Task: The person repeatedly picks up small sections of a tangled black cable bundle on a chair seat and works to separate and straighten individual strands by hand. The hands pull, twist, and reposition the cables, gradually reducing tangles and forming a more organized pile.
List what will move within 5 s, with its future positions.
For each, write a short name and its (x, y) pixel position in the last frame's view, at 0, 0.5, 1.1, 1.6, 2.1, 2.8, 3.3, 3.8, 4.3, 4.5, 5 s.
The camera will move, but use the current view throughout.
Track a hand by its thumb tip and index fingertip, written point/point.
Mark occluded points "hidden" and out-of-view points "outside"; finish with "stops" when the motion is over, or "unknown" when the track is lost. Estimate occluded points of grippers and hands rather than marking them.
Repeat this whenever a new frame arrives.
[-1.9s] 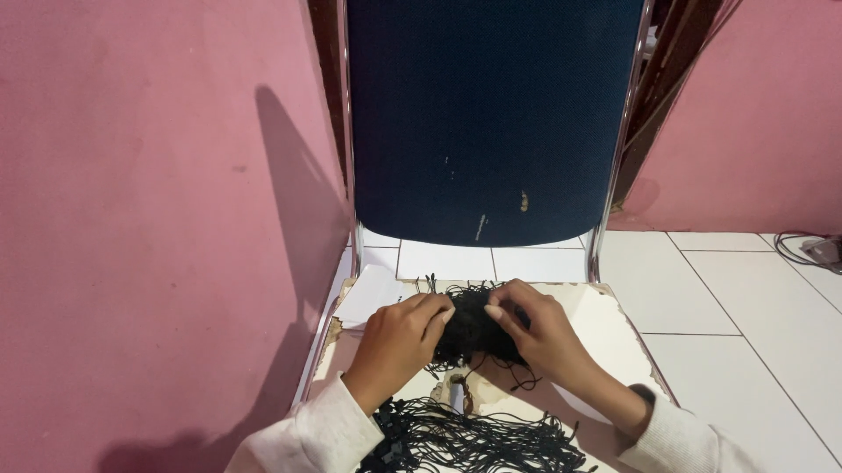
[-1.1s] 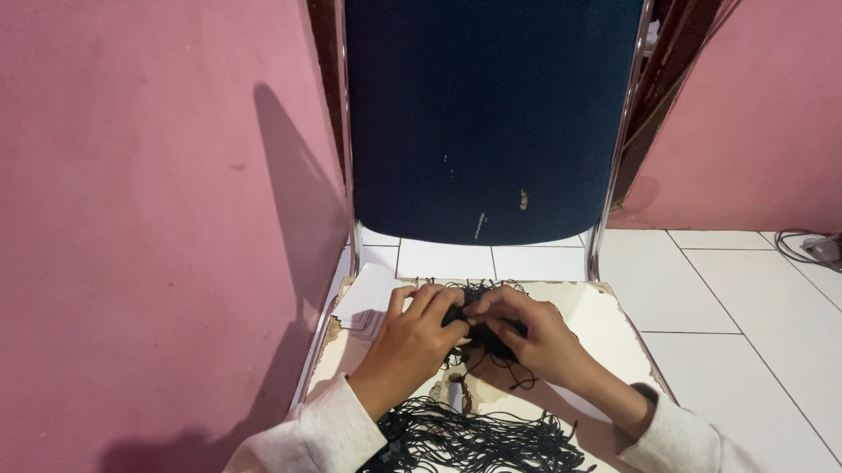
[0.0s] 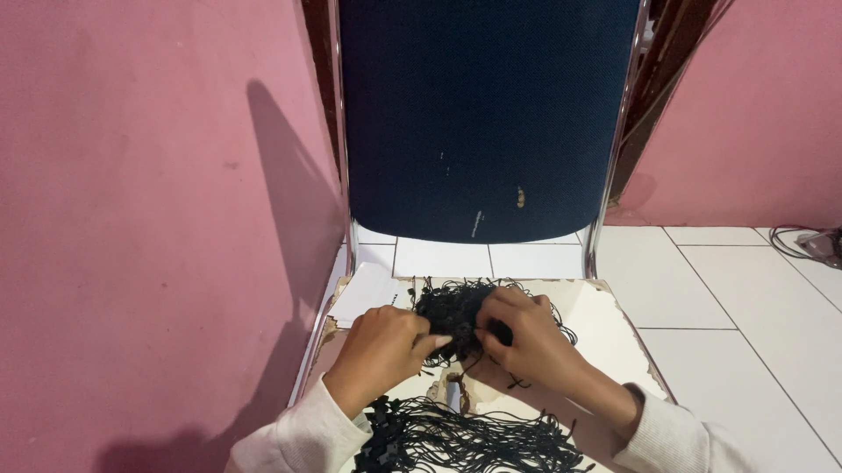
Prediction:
single black cord: hidden hidden (418, 294) (422, 302) (427, 311) (444, 325) (456, 336) (454, 349) (454, 445) hidden hidden
left hand: (448, 342)/(411, 353) (430, 293)/(425, 318) (409, 280)/(406, 308) (435, 299)/(438, 315) (420, 291)/(424, 300) (439, 303)/(441, 304) (457, 327)/(454, 329) (404, 335)/(396, 290) (389, 435)/(384, 421) (393, 452)/(385, 459) (405, 470)/outside
right hand: (484, 335)/(482, 331) (479, 336)/(478, 314) (467, 324)/(484, 314) (474, 321)/(470, 304) (462, 345)/(466, 337) (455, 357)/(445, 349) (461, 357)/(452, 353) (509, 373)/(517, 365) (515, 470)/(536, 470) outside outside

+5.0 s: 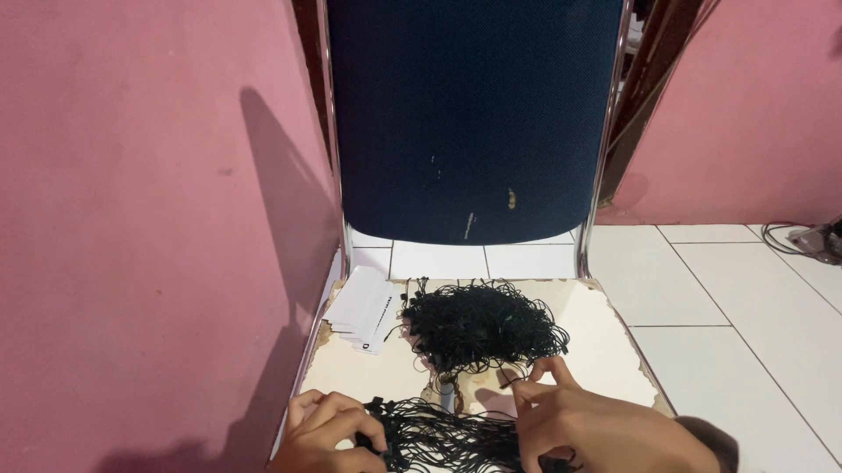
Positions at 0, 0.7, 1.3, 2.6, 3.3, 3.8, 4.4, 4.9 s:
left hand: outside (437, 359)/(419, 368) (451, 345)/(449, 336) (438, 311)/(432, 336) (442, 318)/(426, 336) (427, 303)/(421, 327) (434, 332)/(435, 330) (421, 316)/(415, 330)
right hand: outside (457, 365)/(452, 345) (467, 336)/(467, 329) (470, 343)/(457, 321) (459, 338)/(472, 330) (464, 332)/(452, 303) (465, 327)/(467, 318) (490, 307)/(488, 299)

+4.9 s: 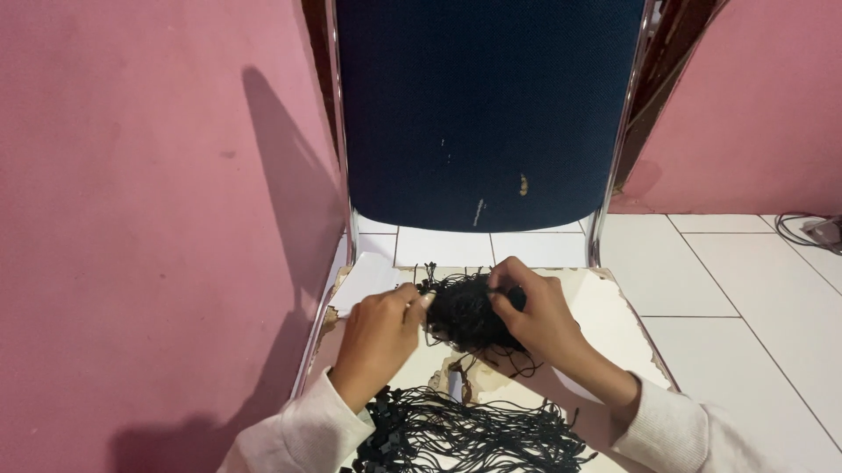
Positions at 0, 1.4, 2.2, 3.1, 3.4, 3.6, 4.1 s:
single black cord: hidden (412, 288) (438, 322) (421, 295) (417, 293) (415, 292) (421, 313)
left hand: (425, 306)/(419, 319) (404, 274)/(430, 298) (445, 324)/(438, 311) (425, 289)/(441, 283) (416, 279)/(431, 301) (407, 275)/(427, 294) (437, 339)/(442, 298)
right hand: (496, 297)/(494, 289) (475, 329)/(478, 329) (470, 314)/(466, 311) (469, 311)/(468, 294) (452, 335)/(453, 328) (462, 327)/(458, 316) (454, 349)/(445, 298)

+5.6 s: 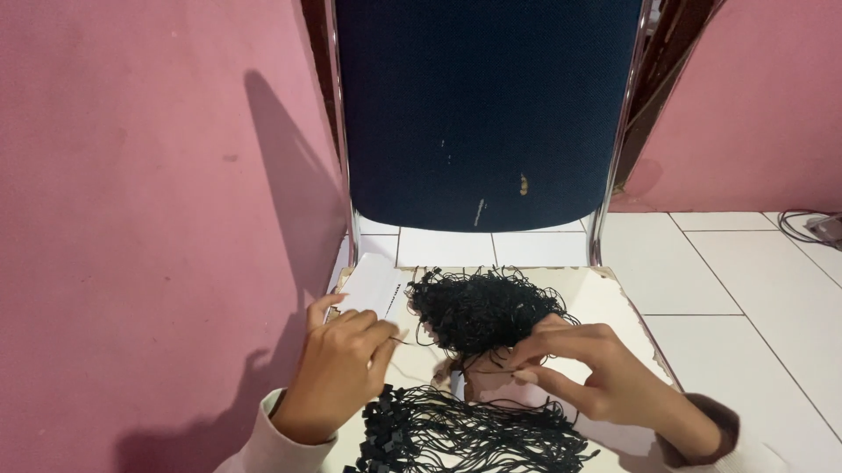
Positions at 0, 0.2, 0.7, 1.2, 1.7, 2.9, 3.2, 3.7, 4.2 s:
single black cord: (454, 360) (456, 366) (409, 369) (447, 381) (461, 386) hidden hidden hidden hidden
left hand: (399, 339)/(398, 342) (406, 354)/(394, 366) (409, 384)/(397, 391) (433, 384)/(446, 380) (414, 382)/(417, 381) (358, 403)/(406, 408) (356, 402)/(400, 418) (378, 357)/(420, 357) (432, 326)/(435, 317)
right hand: (521, 378)/(508, 367) (528, 379)/(519, 377) (538, 394)/(539, 397) (464, 413)/(444, 397) (497, 400)/(506, 403) (542, 409)/(543, 429) (558, 407)/(544, 434) (514, 347)/(491, 343) (464, 318)/(459, 312)

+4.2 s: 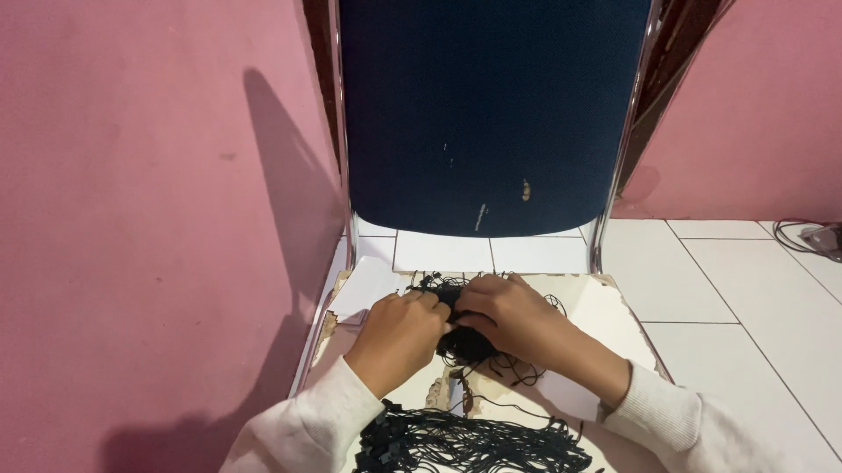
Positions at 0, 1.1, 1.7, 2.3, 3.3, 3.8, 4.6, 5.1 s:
single black cord: hidden (437, 283) (440, 286) (447, 280) (454, 368) (479, 464) hidden hidden
left hand: (433, 328)/(436, 319) (419, 279)/(428, 297) (427, 278)/(438, 296) (429, 291)/(440, 297) (390, 358)/(397, 316) outside outside (430, 345)/(437, 360)
right hand: (465, 320)/(460, 315) (471, 314)/(467, 312) (470, 322)/(460, 311) (490, 305)/(470, 281) (526, 383)/(527, 379) (588, 460)/(585, 452) outside (503, 372)/(474, 371)

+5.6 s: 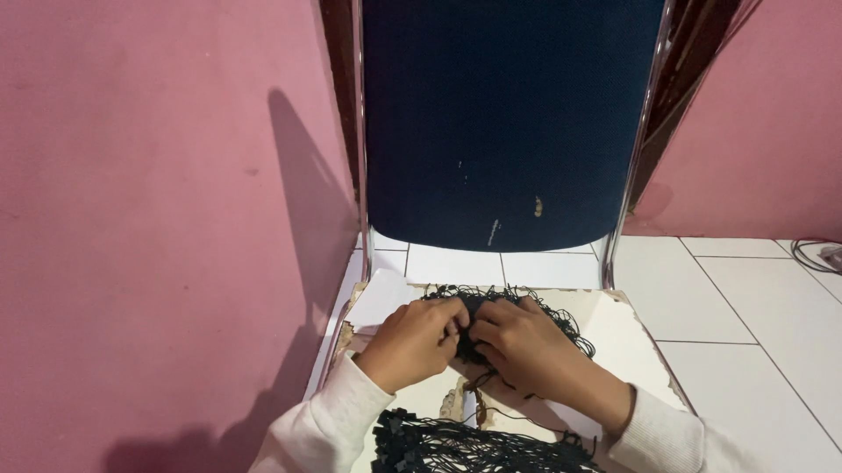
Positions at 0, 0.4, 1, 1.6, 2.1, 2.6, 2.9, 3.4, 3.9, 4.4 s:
single black cord: hidden hidden hidden hidden hidden hidden (467, 305) (421, 282) (453, 290) hidden
left hand: (448, 336)/(462, 330) (475, 367)/(459, 340) (442, 343)/(451, 346) (502, 344)/(473, 332) (473, 310)/(478, 339) (476, 316)/(470, 328) (454, 294)/(458, 318) (389, 265)/(406, 284) (444, 285)/(452, 294) (477, 318)/(481, 327)
right hand: (480, 345)/(476, 341) (488, 334)/(480, 330) (493, 363)/(472, 365) (492, 338)/(485, 335) (488, 339)/(485, 338) (489, 314)/(491, 315) (481, 330)/(480, 327) (495, 326)/(493, 321) (472, 349)/(475, 351) (475, 360)/(461, 324)

